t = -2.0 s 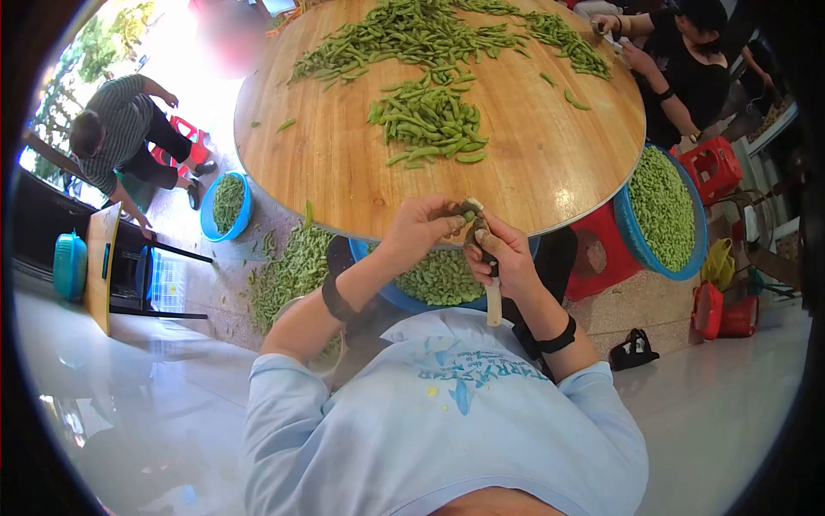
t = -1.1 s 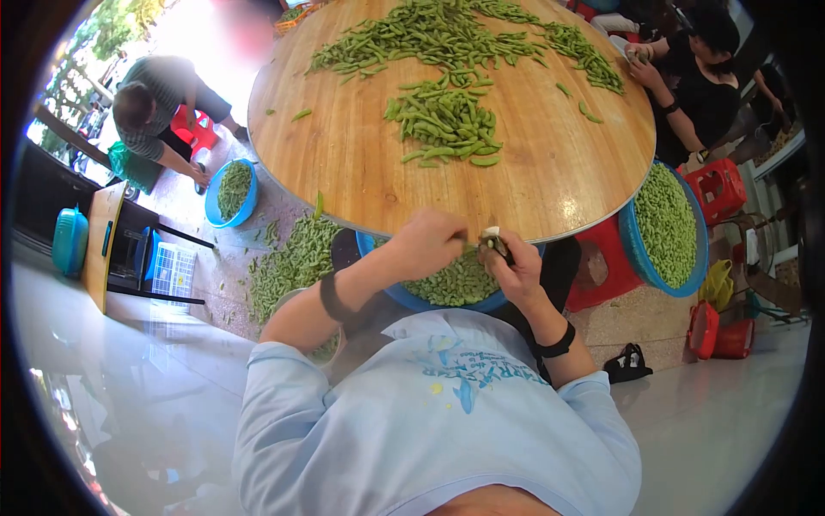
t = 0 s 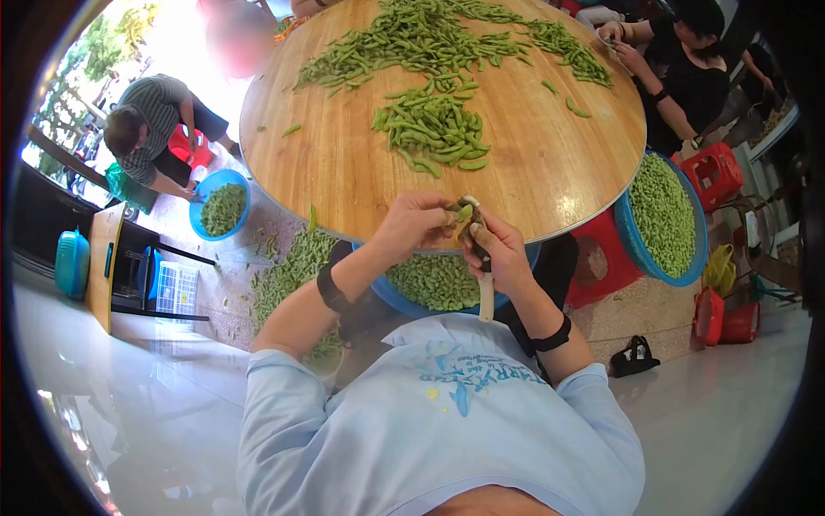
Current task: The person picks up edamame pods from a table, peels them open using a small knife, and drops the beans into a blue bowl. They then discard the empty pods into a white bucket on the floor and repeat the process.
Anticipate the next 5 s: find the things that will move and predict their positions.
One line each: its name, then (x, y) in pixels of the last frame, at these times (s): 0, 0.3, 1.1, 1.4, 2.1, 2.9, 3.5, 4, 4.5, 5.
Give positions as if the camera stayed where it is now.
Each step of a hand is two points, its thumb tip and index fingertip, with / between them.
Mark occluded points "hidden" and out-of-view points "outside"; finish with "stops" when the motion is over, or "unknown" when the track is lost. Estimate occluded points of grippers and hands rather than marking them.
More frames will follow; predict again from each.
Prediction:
small knife with cream handle: (485, 270) (483, 275) (490, 276) (491, 279) (480, 288) (482, 297) (479, 296) (474, 285) (486, 286) (489, 266)
green edamame pod: (464, 214) (464, 219) (471, 236) (467, 235) (463, 243) (457, 247) (454, 250) (455, 246) hidden hidden
left hand: (452, 213)/(458, 216) (452, 219)/(457, 222) (460, 226)/(463, 223) (456, 234)/(468, 229) (455, 254)/(462, 248) (450, 258)/(455, 256) (444, 252)/(449, 247) (446, 246)/(446, 245) (405, 180)/(415, 170) (455, 197)/(457, 196)
right hand: (477, 226)/(464, 203) (475, 235)/(461, 217) (477, 242)/(470, 230) (482, 238)/(472, 233) (473, 252)/(465, 245) (466, 263)/(449, 242) (461, 269)/(450, 239) (458, 260)/(458, 233) (467, 255)/(458, 242) (485, 225)/(474, 205)

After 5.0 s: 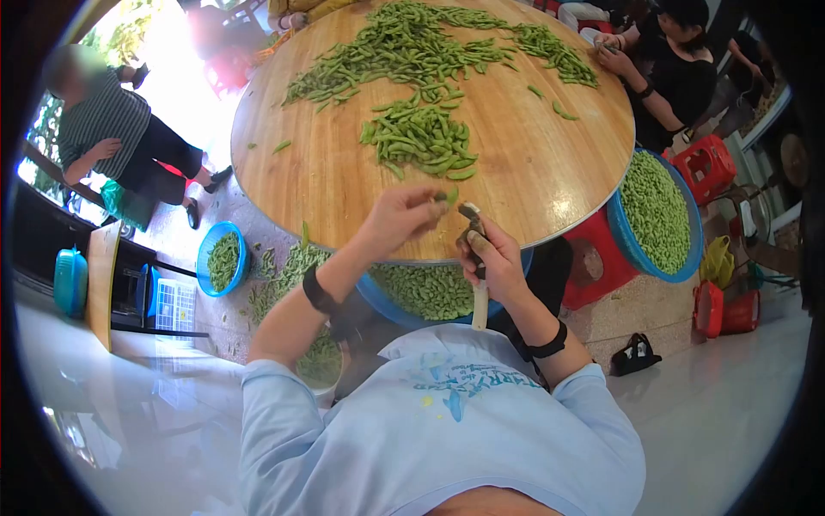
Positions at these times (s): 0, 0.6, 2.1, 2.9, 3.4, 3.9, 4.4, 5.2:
small knife with cream handle: (480, 275) (469, 289) (480, 259) (462, 284) (466, 275) (481, 298) (463, 292) (474, 299)
green edamame pod: (451, 197) (451, 224) (460, 252) (444, 281) hidden hidden hidden hidden
green edamame pod: hidden hidden hidden hidden hidden (372, 141) (440, 232) (446, 242)
left hand: (443, 209)/(445, 207) (440, 233)/(438, 235) (448, 266)/(450, 260) (437, 281)/(442, 275) (375, 276)/(373, 269) (380, 151)/(378, 152) (425, 236)/(425, 229) (435, 244)/(439, 239)
right hand: (474, 235)/(462, 215) (457, 249)/(441, 226) (463, 255)/(468, 228) (456, 276)/(451, 263) (457, 277)/(454, 267) (466, 268)/(458, 256) (453, 247)/(436, 230) (464, 259)/(444, 235)

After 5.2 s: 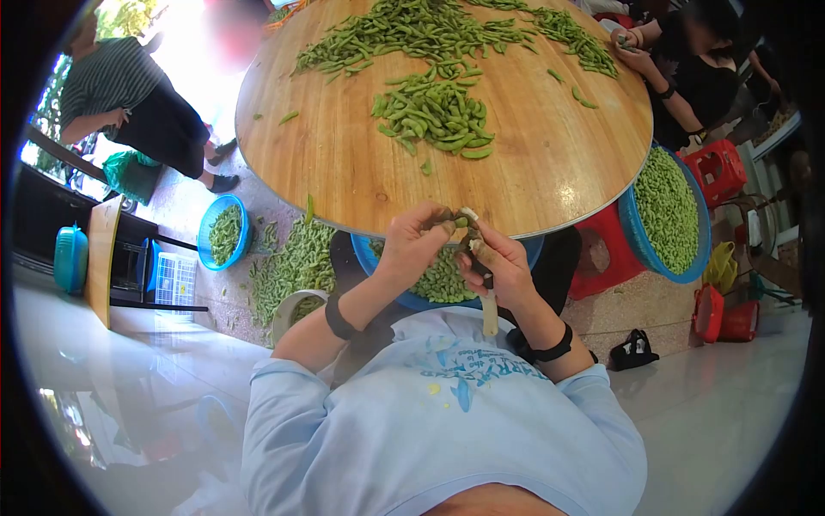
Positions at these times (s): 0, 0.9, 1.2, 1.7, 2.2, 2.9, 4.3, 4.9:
small knife with cream handle: (486, 285) (488, 287) (490, 280) (487, 292) (490, 282) (487, 293) (469, 263) (476, 276)
green edamame pod: (460, 223) (460, 236) (469, 238) (465, 249) (453, 228) (460, 242) hidden hidden
left hand: (448, 225)/(452, 219) (446, 228)/(451, 233) (453, 245)/(455, 235) (449, 248)/(458, 229) (448, 238)/(451, 228) (452, 247)/(456, 237) (374, 108)/(370, 107) (442, 217)/(445, 211)
right hand: (478, 242)/(459, 216) (471, 253)/(461, 222) (478, 238)/(465, 229) (478, 233)/(470, 240) (484, 232)/(466, 226) (474, 256)/(458, 232) (460, 269)/(451, 243) (466, 228)/(448, 206)

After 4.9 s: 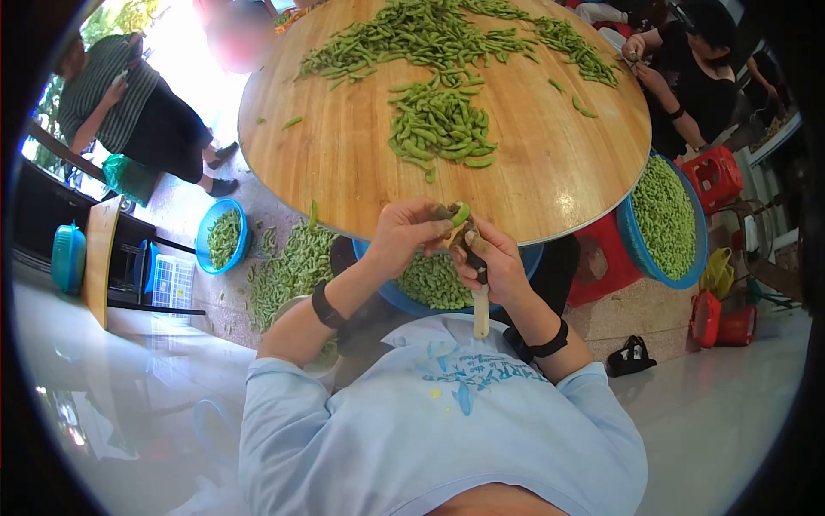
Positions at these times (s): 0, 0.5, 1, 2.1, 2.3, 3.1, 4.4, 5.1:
small knife with cream handle: (480, 283) (483, 287) (488, 292) (485, 254) (475, 264) (471, 264) (495, 291) (493, 293)
green edamame pod: (460, 215) (465, 225) (465, 229) (464, 259) (456, 264) hidden hidden hidden
left hand: (446, 224)/(450, 218) (449, 230)/(446, 226) (448, 242)/(447, 224) (452, 266)/(454, 261) (450, 268)/(456, 260) (398, 167)/(408, 152) (459, 228)/(463, 224) (458, 242)/(455, 233)
right hand: (471, 235)/(453, 213) (474, 240)/(457, 222) (482, 236)/(467, 229) (479, 258)/(477, 244) (472, 269)/(470, 254) (460, 271)/(458, 258) (488, 245)/(469, 226) (486, 239)/(472, 239)

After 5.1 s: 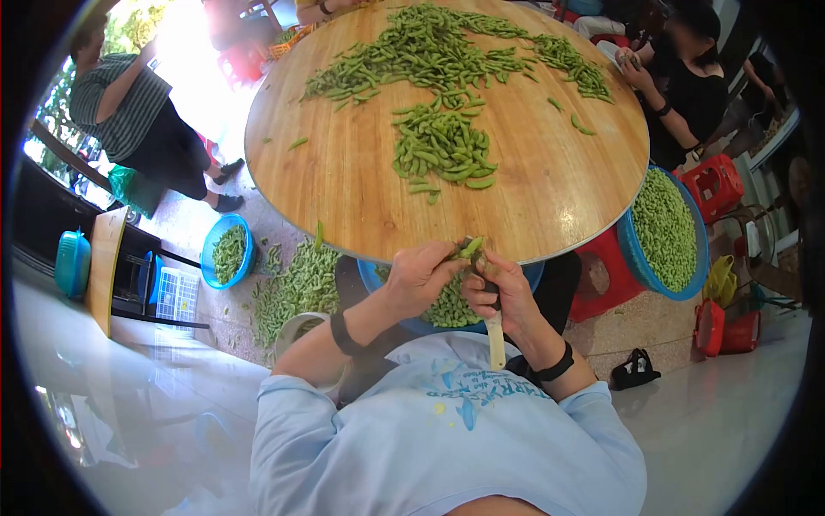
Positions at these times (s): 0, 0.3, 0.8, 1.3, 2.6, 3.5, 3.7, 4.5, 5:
small knife with cream handle: (492, 311) (488, 304) (489, 264) (479, 282) (460, 283) (475, 289) (481, 286) (491, 299) (491, 298)
green edamame pod: (470, 249) (470, 252) (473, 271) (458, 281) (445, 283) hidden hidden hidden hidden
left hand: (459, 263)/(456, 253) (458, 256)/(458, 254) (466, 289)/(466, 280) (453, 288)/(455, 275) (432, 292)/(439, 281) (350, 248)/(355, 237) (407, 200)/(411, 190) (461, 239)/(460, 241) (457, 236)/(459, 236)
right hand: (486, 260)/(473, 259) (477, 264)/(467, 248) (480, 268)/(479, 251) (473, 283)/(475, 268) (456, 291)/(455, 269) (471, 295)/(467, 281) (471, 291)/(469, 279) (485, 255)/(468, 238) (485, 255)/(470, 243)

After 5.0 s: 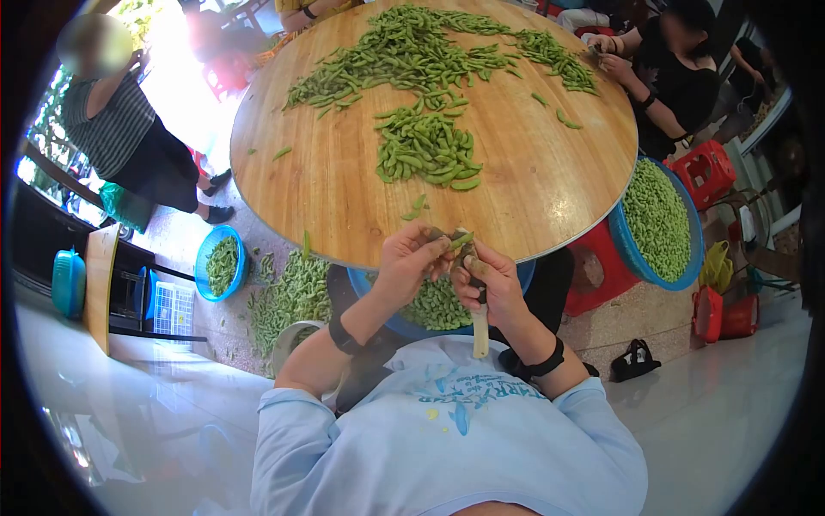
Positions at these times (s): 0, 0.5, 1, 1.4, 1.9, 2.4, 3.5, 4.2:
small knife with cream handle: (480, 302) (484, 308) (477, 300) (478, 266) (467, 278) (477, 283) (482, 281) (483, 296)
green edamame pod: (459, 241) (460, 248) (463, 247) (457, 261) (447, 281) (447, 287) hidden hidden
green edamame pod: hidden hidden hidden hidden hidden hidden (437, 191) (464, 237)
left hand: (442, 240)/(445, 240) (444, 259)/(444, 247) (448, 252)/(448, 250) (452, 269)/(450, 263) (447, 284)/(448, 275) (449, 302)/(445, 279) (431, 197)/(434, 192) (450, 241)/(456, 236)
right hand: (472, 258)/(456, 247) (477, 255)/(467, 262) (469, 257)/(459, 248) (465, 266)/(464, 244) (459, 278)/(458, 265) (466, 284)/(465, 274) (474, 244)/(464, 224) (474, 257)/(460, 234)

